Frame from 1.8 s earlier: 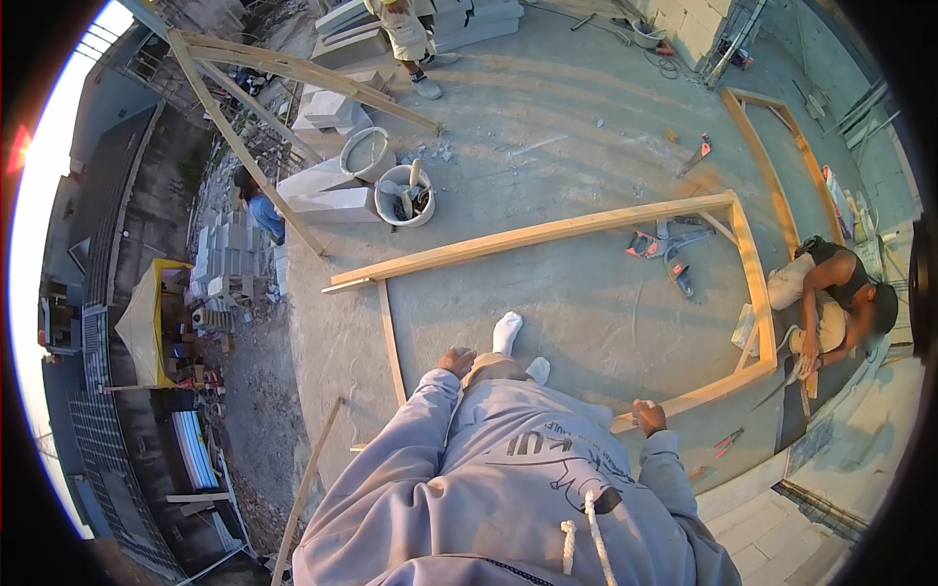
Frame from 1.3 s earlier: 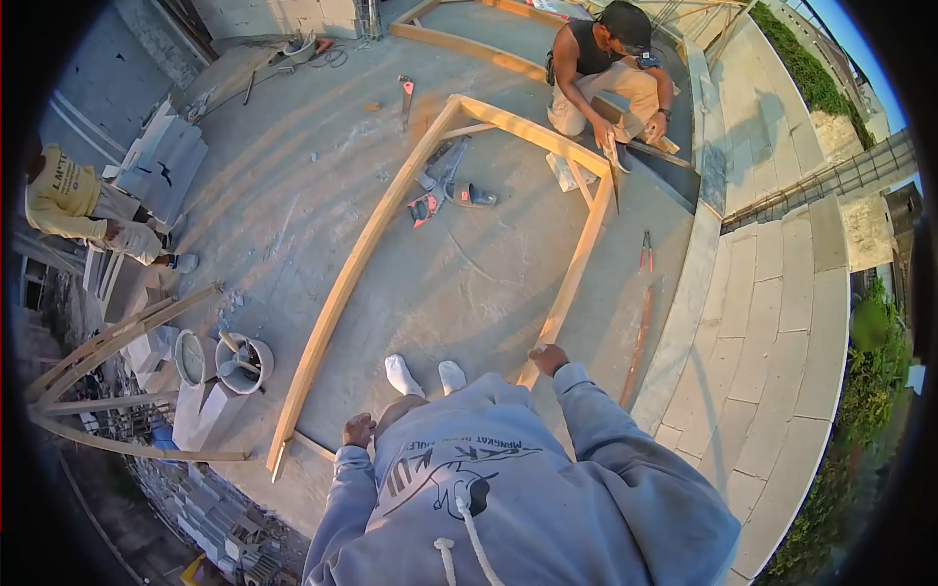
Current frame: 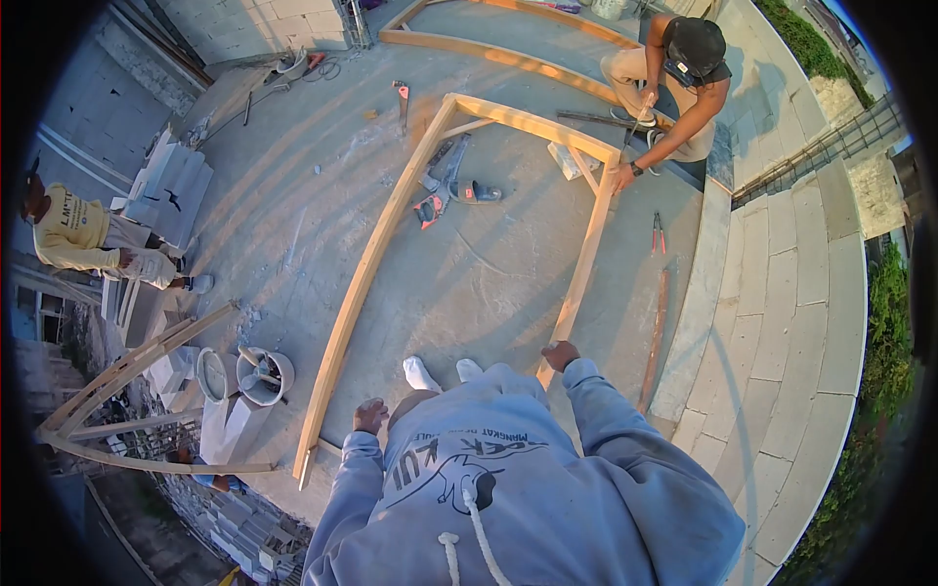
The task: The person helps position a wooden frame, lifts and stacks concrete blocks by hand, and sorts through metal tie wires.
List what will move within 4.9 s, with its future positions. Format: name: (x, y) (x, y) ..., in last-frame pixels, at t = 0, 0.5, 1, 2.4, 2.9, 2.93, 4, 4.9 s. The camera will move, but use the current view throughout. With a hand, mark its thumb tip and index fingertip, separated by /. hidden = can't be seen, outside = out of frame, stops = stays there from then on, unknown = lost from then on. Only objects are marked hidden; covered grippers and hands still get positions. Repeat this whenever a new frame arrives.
left hand: (381, 402)/(384, 402) (384, 410)/(385, 408) (388, 410)/(390, 414) (393, 416)/(396, 415) (385, 425)/(388, 425) (384, 425)/(387, 426) (332, 492)/(336, 490) (292, 450)/(299, 452)
right hand: (543, 350)/(549, 355) (541, 346)/(545, 348) (543, 352)/(547, 354) (538, 318)/(545, 322) (501, 317)/(509, 316) (502, 319)/(510, 318) (359, 364)/(370, 360) (236, 379)/(230, 377)

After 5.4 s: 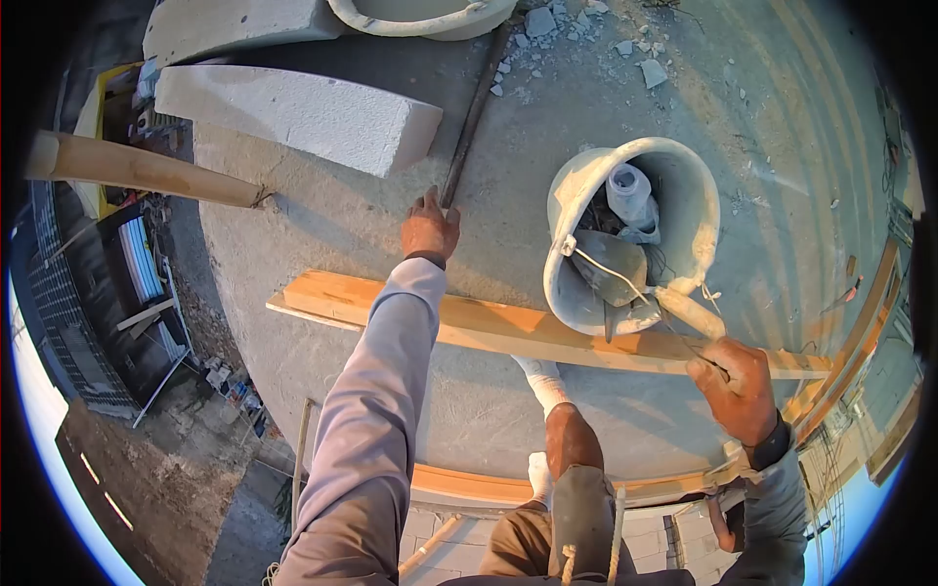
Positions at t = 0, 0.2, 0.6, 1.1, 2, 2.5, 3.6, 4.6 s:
white bucket holding tools and a plastic bottle: (633, 239) (683, 277) (694, 288) (695, 288) (696, 287) (705, 301) outside (694, 543)
long-handled hammer: (476, 110) (483, 98) (578, 102) (527, 107) (584, 208) (595, 324) outside (708, 566)
left hand: (456, 207)/(432, 191) (466, 180)/(439, 174) (603, 183)/(579, 189) (509, 201)/(486, 194) (594, 307)/(570, 308) (556, 355)/(542, 367) outside outside
right hand: (698, 366)/(709, 369) (746, 348)/(743, 361) (759, 351)/(748, 355) (730, 368)/(722, 369) (735, 365)/(722, 367) (706, 382)/(703, 381) outside (701, 565)/(696, 559)

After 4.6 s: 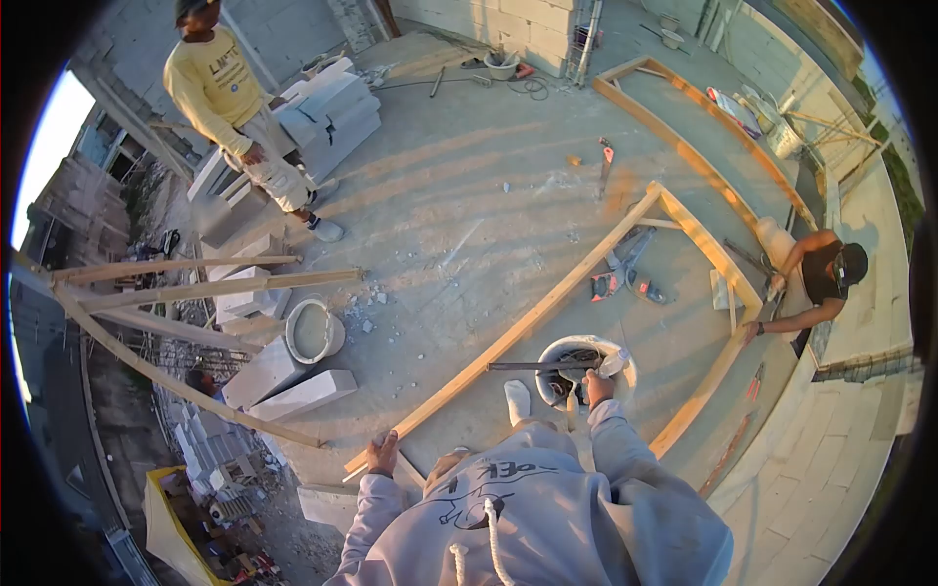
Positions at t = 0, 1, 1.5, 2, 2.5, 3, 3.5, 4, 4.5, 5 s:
white bucket holding tools and a plastic bottle: (583, 375) (566, 554) outside outside (705, 571) (721, 536) stops
long-handled hammer: (545, 366) (592, 528) outside outside (722, 551) (734, 518) stops
left hand: (391, 436)/(393, 437) (508, 381)/(504, 380) (548, 390)/(543, 390) (687, 560)/(688, 549) (659, 520)/(655, 523) (753, 484)/(746, 481) (732, 530)/(729, 532) outside (562, 583)/(562, 581) outside
right hand: (587, 372)/(586, 375) (590, 583)/(585, 579) outside outside (712, 585)/(710, 583) (722, 545)/(718, 546) (699, 573)/(697, 567) (736, 563)/(734, 563) (703, 564)/(702, 559) (691, 568)/(691, 562)

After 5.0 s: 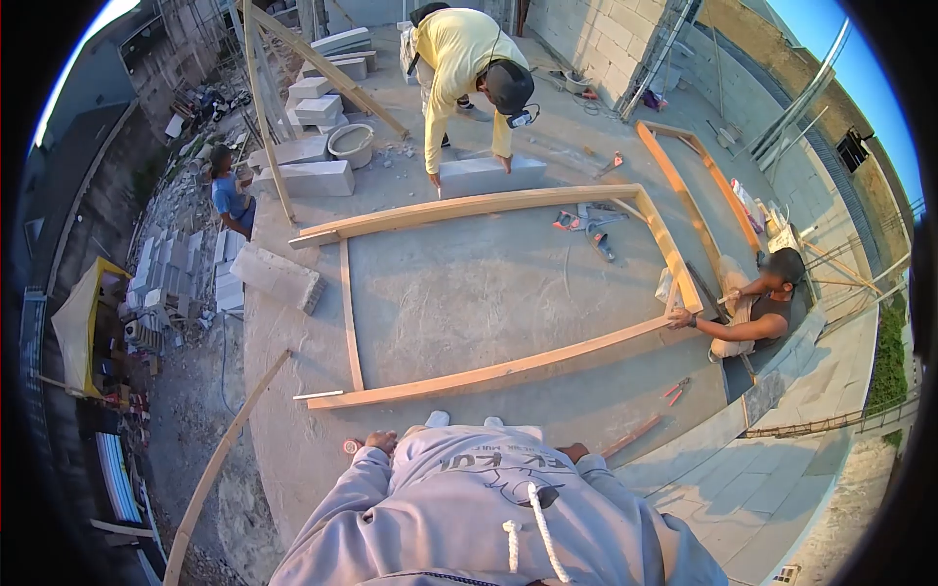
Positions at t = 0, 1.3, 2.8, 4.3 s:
left hand: (397, 444)/(394, 441) (414, 383)/(414, 387) (418, 400)/(415, 401) (428, 408)/(424, 407)

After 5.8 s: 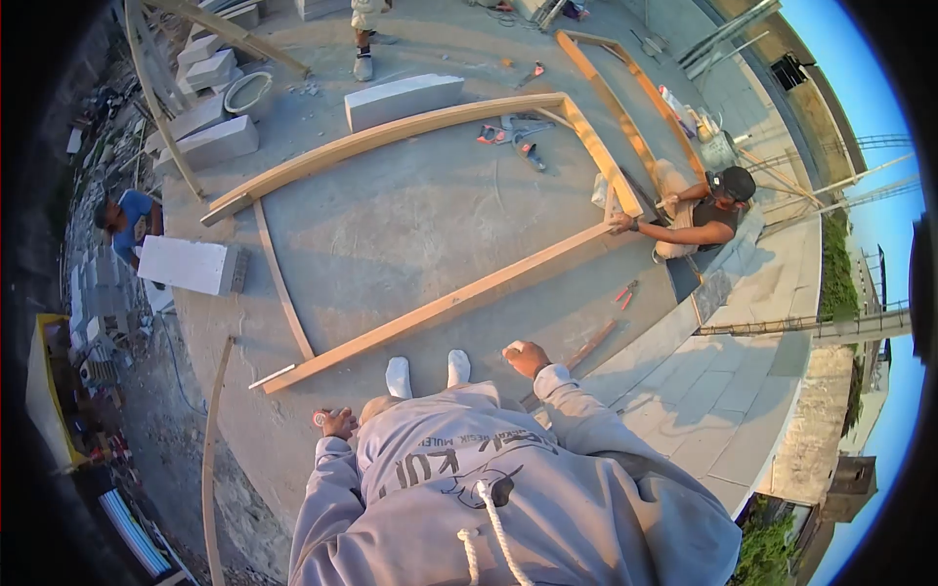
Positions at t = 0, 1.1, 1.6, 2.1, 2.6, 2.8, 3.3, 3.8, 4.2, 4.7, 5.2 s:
left hand: (348, 408)/(351, 411) (370, 363)/(369, 361) (355, 365)/(355, 363) (338, 367)/(337, 366) (329, 347)/(331, 354) (325, 341)/(328, 346) (322, 201)/(326, 207) (351, 171)/(351, 172) (386, 91)/(384, 95) (418, 77)/(416, 82) (465, 49)/(463, 50)
right hand: (507, 350)/(509, 351) (535, 389)/(540, 391) (524, 370)/(526, 372) (504, 359)/(505, 364) (513, 363)/(516, 364) (495, 315)/(497, 320) (483, 164)/(483, 172) (505, 212)/(506, 217) (517, 129)/(517, 134) (537, 133)/(535, 140) (558, 71)/(557, 76)

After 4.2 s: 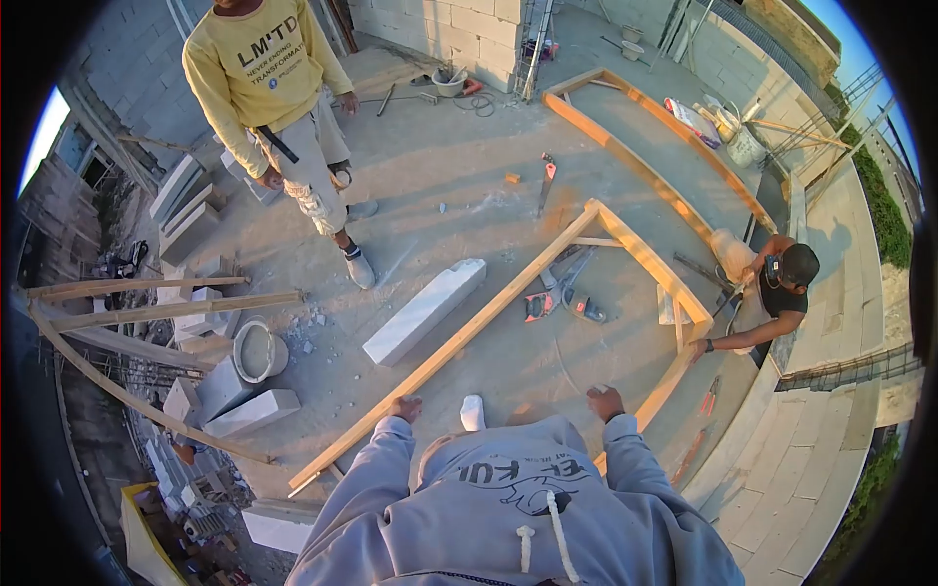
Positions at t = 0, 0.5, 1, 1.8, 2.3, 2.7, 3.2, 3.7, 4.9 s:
left hand: (420, 404)/(419, 404) (443, 354)/(443, 355) (478, 268)/(475, 266) (464, 113)/(464, 117) (456, 150)/(454, 152) (447, 56)/(448, 62) (431, 83)/(433, 87) (381, 47)/(383, 52) (342, 57)/(344, 62)
right hand: (587, 395)/(588, 397) (606, 366)/(604, 370) (604, 246)/(603, 251) (578, 157)/(579, 163) (559, 110)/(561, 115) (544, 68)/(547, 73) (529, 55)/(533, 59) (485, 36)/(489, 39) (394, 31)/(398, 33)

